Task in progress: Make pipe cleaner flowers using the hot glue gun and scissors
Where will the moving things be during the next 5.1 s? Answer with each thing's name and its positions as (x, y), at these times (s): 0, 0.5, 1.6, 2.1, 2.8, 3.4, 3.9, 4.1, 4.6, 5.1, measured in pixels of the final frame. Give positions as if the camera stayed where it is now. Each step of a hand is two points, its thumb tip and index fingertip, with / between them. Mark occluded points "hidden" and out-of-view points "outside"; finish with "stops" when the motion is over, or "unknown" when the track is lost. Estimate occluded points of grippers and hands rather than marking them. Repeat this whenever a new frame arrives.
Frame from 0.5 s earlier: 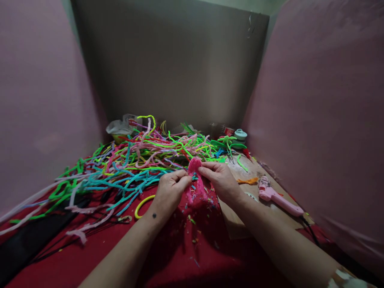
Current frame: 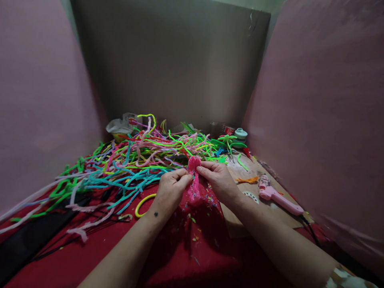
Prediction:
pink pipe cleaner flower piece: (194, 166) (193, 165) (196, 169) (194, 172) (195, 174) (196, 177) (191, 170) (192, 163) (197, 168) (199, 164)
left hand: (192, 176)/(192, 186) (191, 174)/(191, 185) (192, 175)/(190, 175) (194, 176)/(192, 173) (191, 176)/(192, 177) (192, 178)/(193, 182) (186, 169)/(189, 172) (187, 161)/(190, 166) (187, 168)/(195, 171) (191, 167)/(193, 160)
right hand: (196, 169)/(192, 173) (195, 172)/(190, 169) (194, 171)/(192, 176) (193, 178)/(192, 183) (195, 178)/(192, 179) (194, 185)/(196, 186) (195, 177)/(196, 183) (196, 171)/(196, 177) (198, 173)/(196, 178) (207, 165)/(199, 164)

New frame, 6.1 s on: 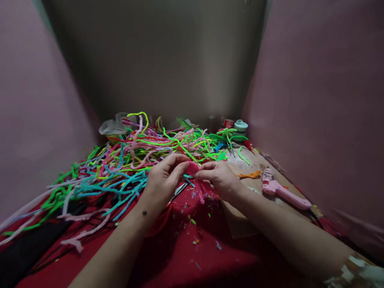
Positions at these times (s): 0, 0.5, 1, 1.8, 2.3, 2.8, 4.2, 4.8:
pink pipe cleaner flower piece: (192, 169) (191, 172) (189, 174) (192, 164) (194, 163) (194, 166) (194, 172) (199, 182)
left hand: (189, 164)/(190, 161) (189, 166)/(190, 168) (185, 166)/(186, 169) (194, 170)/(192, 170) (195, 172)/(193, 176) (194, 174)/(196, 181) (197, 180)/(195, 183) (191, 185)/(192, 189)
right hand: (194, 177)/(195, 177) (191, 180)/(192, 180) (190, 181)/(194, 186) (191, 173)/(200, 183) (193, 171)/(197, 171) (196, 170)/(198, 173) (201, 168)/(199, 169) (226, 146)/(222, 146)

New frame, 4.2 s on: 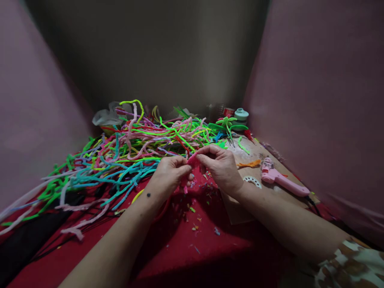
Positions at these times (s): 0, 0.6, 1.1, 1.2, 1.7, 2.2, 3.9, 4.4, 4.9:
pink pipe cleaner flower piece: (191, 161) (197, 171) (199, 182) stops
pink pipe cleaner petal: hidden (220, 162) (220, 162) (220, 162) (216, 160) (215, 160) (183, 143) (186, 146) (183, 150)
pink hot glue gun: (278, 178) (278, 178) (278, 178) (278, 178) (278, 178) (278, 178) (247, 124) (237, 142) (224, 156)
left hand: (195, 169)/(192, 173) (190, 175)/(190, 178) (190, 166)/(188, 170) (189, 165)/(188, 170) (189, 165)/(189, 169) (213, 168)/(211, 171) (187, 154)/(186, 156) (189, 156)/(184, 158) (188, 159)/(181, 162)
right hand: (198, 157)/(197, 158) (225, 134)/(221, 135) (224, 154)/(221, 152) (221, 155)/(219, 153) (221, 160)/(220, 161) (217, 160)/(217, 160) (227, 140)/(231, 139) (220, 155)/(222, 163) (211, 169)/(206, 155)

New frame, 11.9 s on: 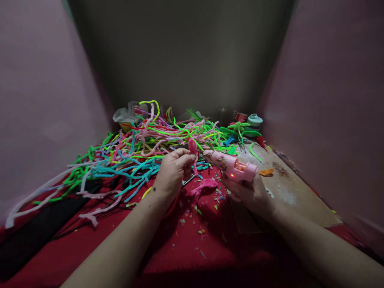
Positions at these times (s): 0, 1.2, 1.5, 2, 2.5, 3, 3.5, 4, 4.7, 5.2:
pink pipe cleaner petal: (193, 147) (191, 147) (190, 146) (194, 150) (198, 151) (198, 152) (198, 151) (199, 152) (196, 150) (191, 146)
pink hot glue gun: (235, 167) (234, 167) (233, 169) (236, 167) (240, 165) (241, 165) (240, 165) (241, 165) (238, 166) (271, 162)
right hand: (221, 180)/(214, 157) (222, 180)/(214, 157) (221, 183)/(212, 159) (222, 179)/(214, 157) (225, 175)/(219, 155) (226, 176)/(220, 155) (226, 177)/(220, 156) (226, 176)/(220, 156) (223, 179)/(216, 157) (264, 173)/(257, 151)

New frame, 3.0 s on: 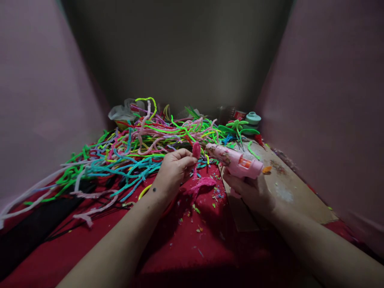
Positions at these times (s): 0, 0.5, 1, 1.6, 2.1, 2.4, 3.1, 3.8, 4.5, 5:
pink pipe cleaner petal: (196, 150) (196, 150) (197, 150) (193, 148) (188, 144) (190, 145) (191, 145) (192, 147) (202, 156) (204, 159)
pink pipe cleaner petal: hidden hidden hidden hidden (227, 160) (227, 160) (227, 160) (232, 159) (213, 155) (212, 156)
pink hot glue gun: (239, 163) (238, 163) (239, 163) (236, 164) (269, 160) (278, 177) hidden hidden (294, 192) (294, 192)
left hand: (200, 162)/(193, 163) (198, 160)/(192, 162) (198, 162)/(192, 163) (196, 159)/(190, 161) (193, 155)/(187, 154) (195, 155)/(189, 156) (194, 156)/(188, 156) (196, 157)/(190, 159) (203, 166)/(198, 170) (203, 168)/(201, 171)
right hand: (224, 174)/(219, 153) (224, 175)/(218, 154) (224, 174)/(218, 154) (221, 177)/(214, 155) (262, 171)/(256, 149) (280, 184)/(280, 164) (263, 166)/(259, 167) (223, 147)/(226, 149) (213, 156)/(218, 149) (213, 157)/(214, 154)

